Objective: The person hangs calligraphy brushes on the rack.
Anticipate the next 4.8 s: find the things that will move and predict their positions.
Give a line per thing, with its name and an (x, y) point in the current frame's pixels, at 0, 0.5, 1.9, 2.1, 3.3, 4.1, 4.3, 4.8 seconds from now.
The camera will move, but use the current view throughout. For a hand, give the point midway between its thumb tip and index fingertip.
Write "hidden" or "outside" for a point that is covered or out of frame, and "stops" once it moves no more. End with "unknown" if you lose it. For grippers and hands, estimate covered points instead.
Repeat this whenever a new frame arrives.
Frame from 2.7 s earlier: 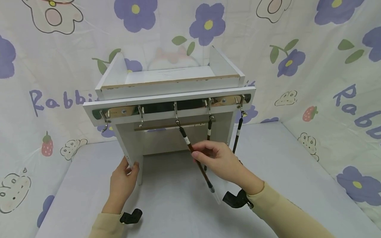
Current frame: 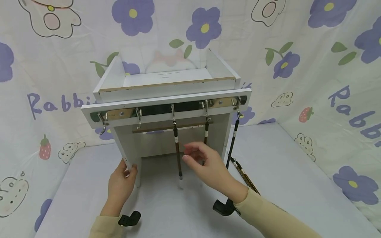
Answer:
dark calligraphy brush with gold lettering: (251, 184) (251, 184) (251, 184) (251, 184) (257, 190) (257, 190) (257, 190) (262, 190)
right hand: (188, 150) (205, 159) (241, 173) (244, 173) (248, 177) (249, 178) (250, 179) (252, 175)

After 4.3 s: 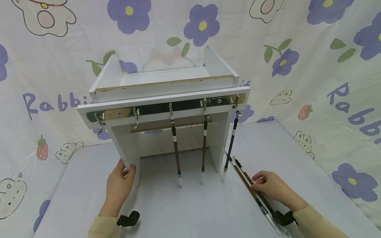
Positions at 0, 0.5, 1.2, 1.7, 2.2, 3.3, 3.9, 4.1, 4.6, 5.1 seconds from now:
dark calligraphy brush with gold lettering: (257, 190) (262, 188) (262, 168) (259, 163) (255, 157) (216, 160) (191, 164) (184, 164) (172, 167) (168, 167)
right hand: (249, 177) (251, 173) (255, 153) (254, 150) (252, 148) (215, 154) (192, 158) (186, 159) (174, 161) (170, 160)

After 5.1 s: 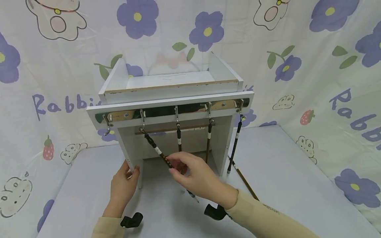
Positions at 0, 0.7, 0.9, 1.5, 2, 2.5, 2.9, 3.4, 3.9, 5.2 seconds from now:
dark calligraphy brush with gold lettering: (173, 169) (173, 168) (172, 168) (172, 168) (171, 169) (172, 170) (172, 170) (166, 170) (157, 167) (152, 163)
right hand: (174, 162) (175, 161) (174, 161) (174, 161) (173, 161) (174, 162) (174, 161) (170, 162) (162, 160) (162, 164)

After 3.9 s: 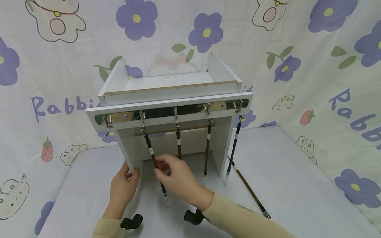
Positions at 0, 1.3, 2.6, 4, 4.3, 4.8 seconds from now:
right hand: (161, 161) (161, 165) (227, 176) (240, 171) stops

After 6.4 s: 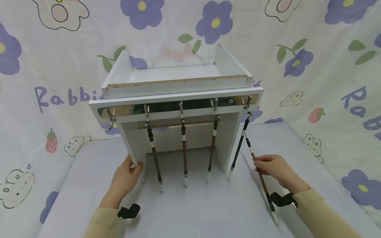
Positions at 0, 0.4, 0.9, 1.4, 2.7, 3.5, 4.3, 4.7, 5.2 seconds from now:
light brown calligraphy brush: (262, 179) (251, 176) (236, 166) (250, 155) (237, 154) (214, 159) (193, 161) (186, 166) (168, 172)
right hand: (251, 158) (253, 151) (255, 145) (265, 136) (247, 142) (223, 147) (201, 152) (190, 157) (172, 163)

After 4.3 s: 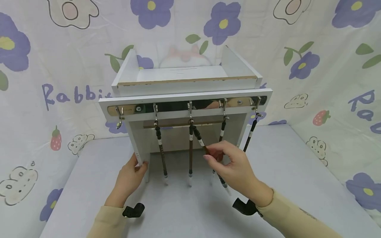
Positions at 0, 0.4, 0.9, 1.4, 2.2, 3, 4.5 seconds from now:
light brown calligraphy brush: (212, 160) (201, 164) (182, 171) (170, 171) (160, 167) (155, 165) (144, 166)
right hand: (208, 152) (197, 157) (179, 163) (168, 163) (159, 157) (154, 156) (147, 156)

